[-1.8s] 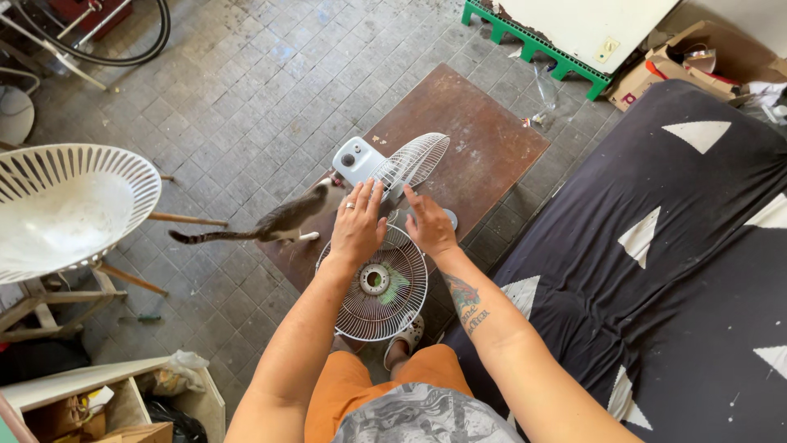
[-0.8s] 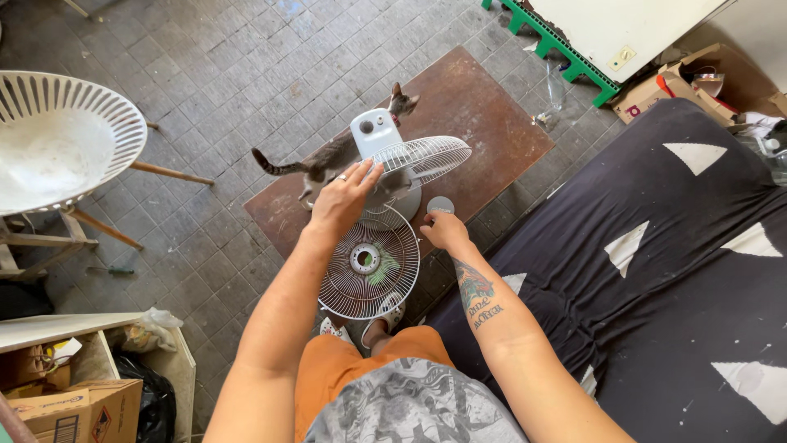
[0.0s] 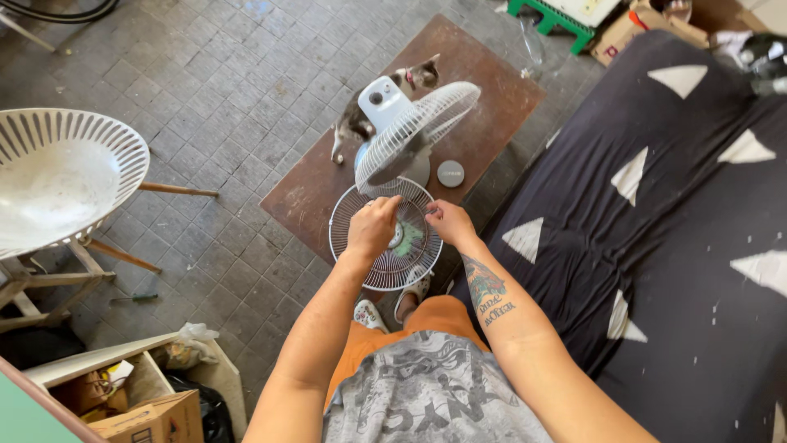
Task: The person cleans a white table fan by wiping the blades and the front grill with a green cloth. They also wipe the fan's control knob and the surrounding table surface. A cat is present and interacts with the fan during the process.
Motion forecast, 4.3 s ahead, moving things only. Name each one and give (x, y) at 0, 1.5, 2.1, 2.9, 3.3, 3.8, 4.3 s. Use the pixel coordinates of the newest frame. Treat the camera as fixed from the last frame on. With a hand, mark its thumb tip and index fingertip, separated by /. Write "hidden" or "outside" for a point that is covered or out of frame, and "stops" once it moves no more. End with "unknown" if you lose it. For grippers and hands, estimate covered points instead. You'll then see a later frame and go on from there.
white table fan: (403, 133) (403, 133) (403, 133) (403, 133) (403, 133) (403, 133) (423, 99)
round wire front fan grill: (386, 234) (386, 234) (384, 266) (395, 232) (387, 217) (398, 207) (429, 169)
left hand: (396, 210)/(398, 198) (449, 314)/(444, 315) (413, 318)/(396, 300) (410, 268)/(399, 261) (409, 201)/(409, 200) (417, 171)/(415, 170) (417, 121)/(406, 95)
right hand: (427, 217)/(431, 207) (458, 236)/(436, 236) (432, 288)/(434, 274) (465, 213)/(460, 213) (431, 205)/(439, 184) (422, 176)/(429, 164) (452, 95)/(462, 115)

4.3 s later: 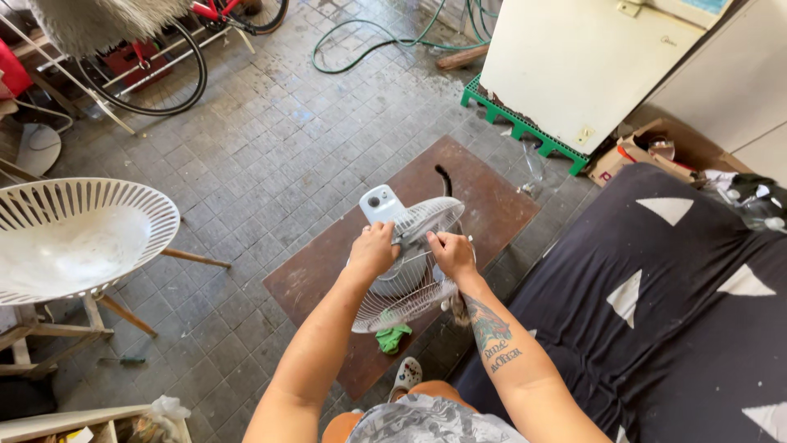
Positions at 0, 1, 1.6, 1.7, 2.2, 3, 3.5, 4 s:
white table fan: (406, 231) (328, 221) (287, 168) (288, 160) (299, 112) outside outside outside
round wire front fan grill: (408, 290) (343, 236) (288, 181) (288, 173) (285, 107) outside outside outside
left hand: (398, 250)/(391, 227) (324, 171)/(318, 172) (295, 113)/(298, 107) (295, 104)/(301, 99) (314, 60)/(322, 57) outside outside outside
right hand: (429, 233)/(439, 249) (383, 195)/(406, 177) (343, 139)/(368, 125) (337, 125)/(356, 115) (347, 71)/(362, 79) outside outside outside

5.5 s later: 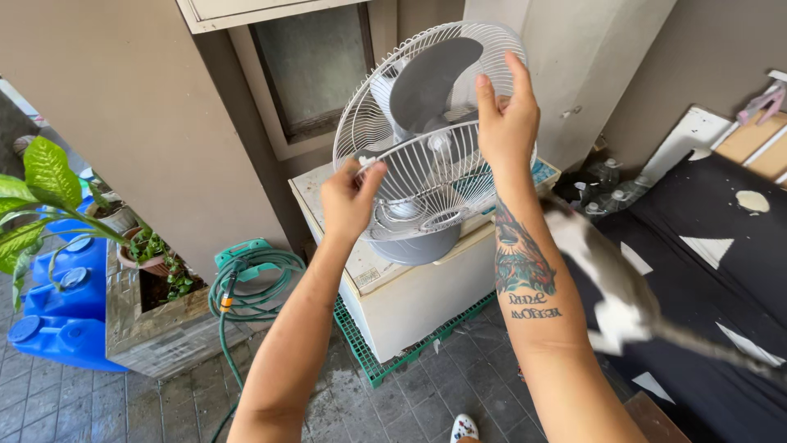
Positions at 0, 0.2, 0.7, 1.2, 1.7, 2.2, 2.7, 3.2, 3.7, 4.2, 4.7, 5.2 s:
round wire front fan grill: (437, 178) (435, 179) (452, 172) (444, 159) (451, 153) (462, 166) (481, 168) (482, 159) (456, 167) (428, 177) (407, 155) (455, 195)
left hand: (388, 165)/(366, 183) (368, 152)/(360, 181) (352, 169)/(359, 194) (395, 203)/(368, 196) (609, 298)/(609, 278) (443, 177)/(404, 145) (379, 148)/(377, 179) (384, 154)/(385, 177) (338, 185)/(350, 209) (306, 233)/(322, 230) (309, 257)/(317, 233) (449, 195)/(417, 132)
right hand: (482, 79)/(506, 54) (487, 82)/(508, 51) (538, 114)/(552, 93) (545, 83)/(551, 116) (579, 85)/(577, 121) (551, 83)/(563, 115) (560, 79)/(559, 79) (565, 117)/(567, 112) (548, 118)/(555, 107) (526, 134)/(533, 119) (520, 115)/(519, 119) (426, 137)/(468, 136)

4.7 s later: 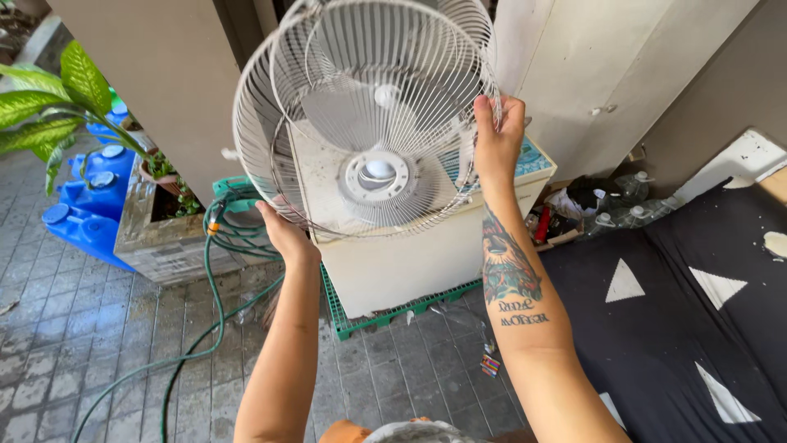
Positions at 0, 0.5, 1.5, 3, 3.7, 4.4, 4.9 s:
round wire front fan grill: (366, 121) (378, 163) (365, 102) (386, 82) (385, 79) (383, 82) (384, 75)
left hand: (258, 202)/(276, 182) (375, 163)/(343, 91) (286, 96)/(255, 96) (304, 82)/(266, 57) (312, 90)/(259, 72) (320, 92)/(261, 67) (320, 91)/(260, 62)
right hand: (482, 98)/(489, 103) (356, 99)/(401, 105) (453, 98)/(516, 75) (448, 86)/(499, 60) (451, 92)/(499, 65) stops

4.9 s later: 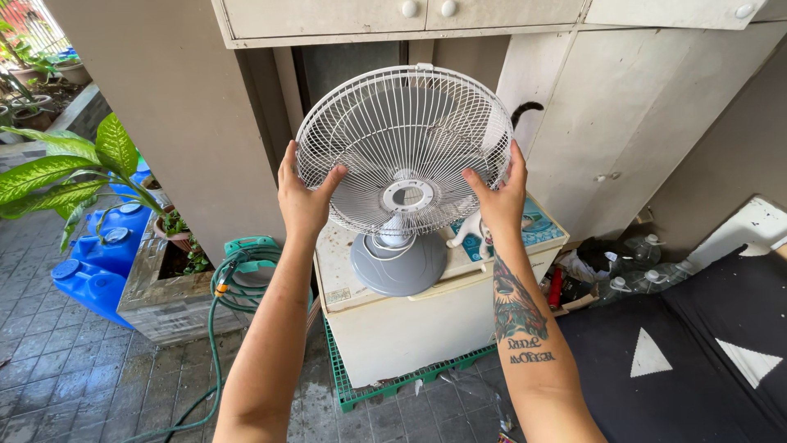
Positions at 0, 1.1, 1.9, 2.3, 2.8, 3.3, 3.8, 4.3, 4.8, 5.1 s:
left hand: (345, 170)/(289, 142) (420, 155)/(383, 73) (439, 175)/(431, 75) (440, 175)/(431, 75) (442, 173)/(433, 82) (339, 164)/(274, 151) (328, 165)/(297, 154) (333, 160)/(293, 141) (299, 149)/(312, 152) (302, 152)/(309, 147)
right hand: (465, 171)/(513, 142) (395, 129)/(421, 68) (512, 149)/(515, 143) (516, 148)/(515, 139) (507, 151)/(511, 112) (329, 153)/(335, 105) (338, 185)/(301, 131) (339, 178)/(305, 123) (324, 185)/(312, 119) (317, 179)/(312, 117)

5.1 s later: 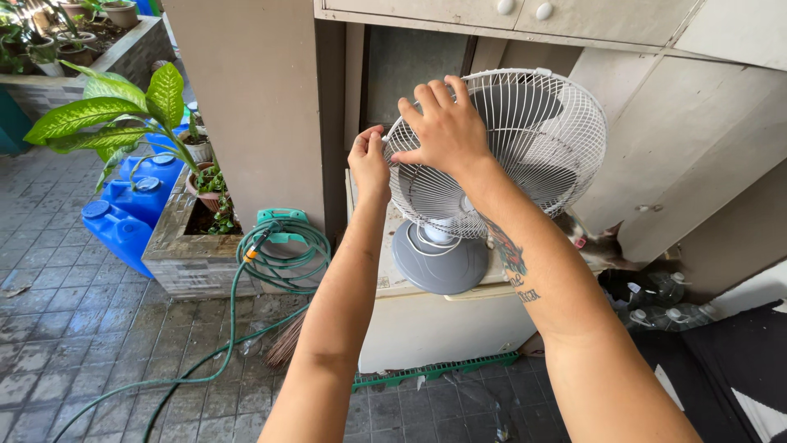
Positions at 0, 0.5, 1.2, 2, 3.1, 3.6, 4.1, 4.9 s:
round wire front fan grill: (496, 155) (496, 160) (477, 154) (461, 147) (492, 156) (496, 161) (494, 154) (490, 153)
left hand: (375, 134)/(381, 130) (390, 174)/(368, 164) (388, 199)/(383, 202) (559, 161)/(565, 72) (470, 140)/(407, 82) (457, 157)/(394, 100) (442, 148)/(371, 108) (440, 232)/(408, 180)
right hand: (396, 164)/(405, 102) (441, 159)/(479, 117) (480, 227)/(502, 229) (500, 227)/(477, 226) (544, 171)/(593, 158) (552, 157)/(610, 124) (544, 161)/(621, 128) (502, 245)/(562, 212)

